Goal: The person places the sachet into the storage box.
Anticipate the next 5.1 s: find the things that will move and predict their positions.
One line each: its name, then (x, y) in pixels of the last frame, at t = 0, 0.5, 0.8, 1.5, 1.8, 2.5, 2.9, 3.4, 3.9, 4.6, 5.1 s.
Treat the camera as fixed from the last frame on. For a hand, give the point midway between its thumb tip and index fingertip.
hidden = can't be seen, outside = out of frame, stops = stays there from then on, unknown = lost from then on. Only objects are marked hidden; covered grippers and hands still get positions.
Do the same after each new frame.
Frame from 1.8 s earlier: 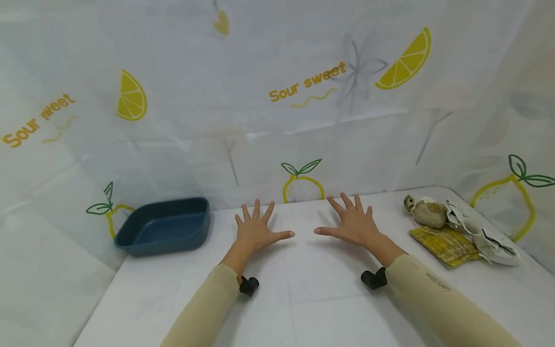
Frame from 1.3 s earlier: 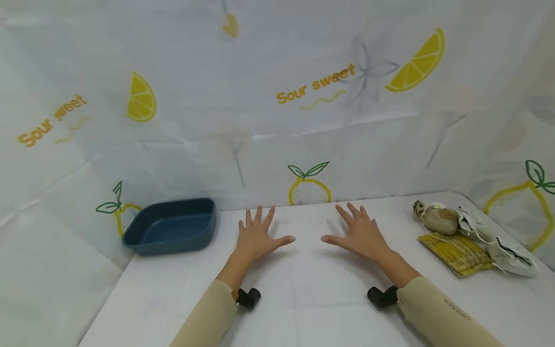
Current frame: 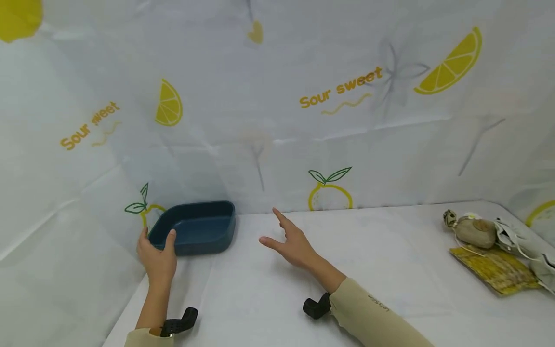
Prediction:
dark blue storage box: (193, 228) (193, 228) (193, 228) (202, 229) (206, 229) (223, 228) (231, 228) (244, 228) (264, 226) (294, 223) (317, 220)
left hand: (164, 230) (163, 239) (166, 239) (173, 239) (179, 238) (196, 238) (206, 238) (220, 236) (241, 234) (268, 231) (292, 227)
right hand: (273, 225) (252, 225) (239, 228) (241, 233) (244, 233) (260, 231) (270, 229) (283, 229) (301, 228) (333, 225) (358, 222)

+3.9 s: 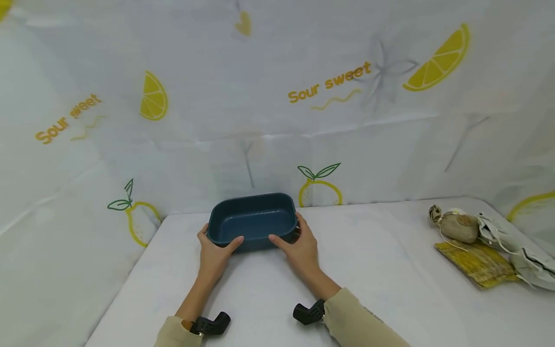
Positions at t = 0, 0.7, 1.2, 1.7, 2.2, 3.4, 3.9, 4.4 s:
dark blue storage box: (252, 223) (283, 219) (306, 217) (322, 215) (339, 214) stops
left hand: (229, 231) (257, 228) (281, 224) (297, 221) (314, 219) (316, 216) unknown
right hand: (289, 224) (322, 222) (347, 219) (364, 218) (385, 217) (388, 217) (400, 214) (440, 205)

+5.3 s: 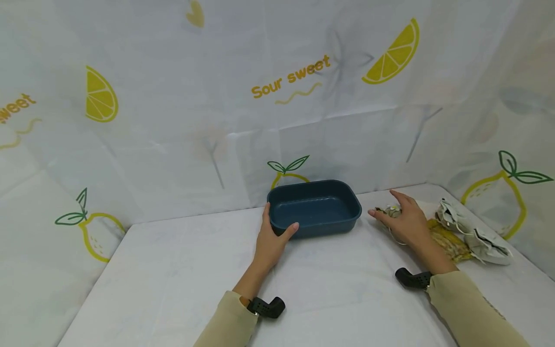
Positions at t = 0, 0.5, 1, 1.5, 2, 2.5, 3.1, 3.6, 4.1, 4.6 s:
beige drawstring sachet: (394, 212) (389, 214) (390, 214) (389, 207) (375, 187) (346, 164) (326, 182) (322, 197) (323, 203) (324, 205)
right hand: (389, 201) (386, 208) (390, 216) (388, 207) (371, 185) (345, 165) (326, 187) (325, 200) (323, 204) (331, 201)

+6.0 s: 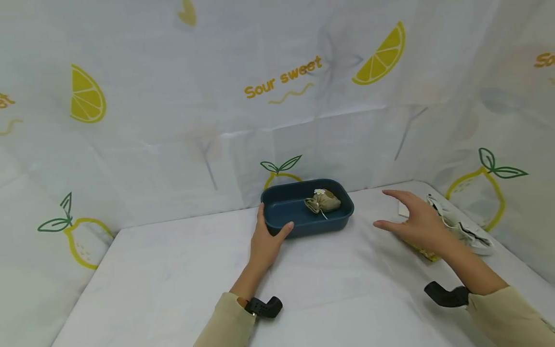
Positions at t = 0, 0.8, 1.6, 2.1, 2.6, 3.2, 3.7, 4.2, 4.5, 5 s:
yellow plaid sachet: (428, 254) (408, 237) (409, 236) (406, 243) (407, 244) (401, 223) (362, 198) (329, 196) (320, 196) (317, 209)
right hand: (386, 210) (408, 233) (408, 234) (409, 239) (412, 243) (407, 222) (368, 196) (336, 195) (326, 197) (323, 213)

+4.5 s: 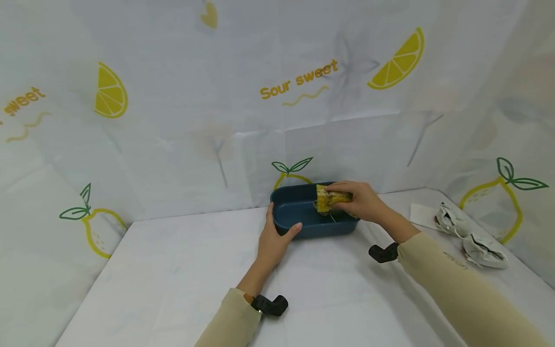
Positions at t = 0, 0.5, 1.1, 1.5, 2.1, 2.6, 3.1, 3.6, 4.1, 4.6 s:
yellow plaid sachet: (330, 199) (327, 211) (327, 212) (335, 210) (341, 207) stops
right hand: (336, 199) (332, 216) (334, 218) (352, 214) (417, 218) (480, 218) (495, 222) (490, 232) (483, 239) (479, 246)

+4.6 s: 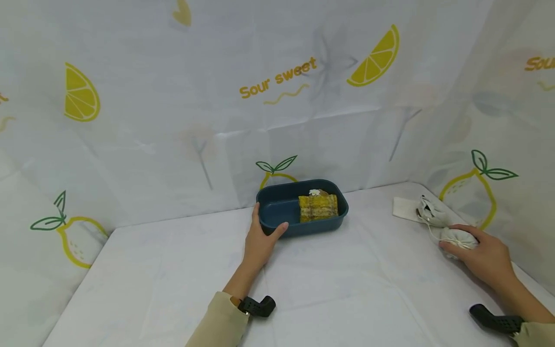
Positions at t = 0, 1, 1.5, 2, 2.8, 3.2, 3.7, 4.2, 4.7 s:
white drawstring sachet: (459, 240) (447, 221) (406, 199) (346, 186) (296, 187) (291, 201) (289, 204) stops
right hand: (458, 236) (443, 221) (401, 198) (342, 186) (294, 190) (291, 203) (289, 204) (314, 183) (366, 176)

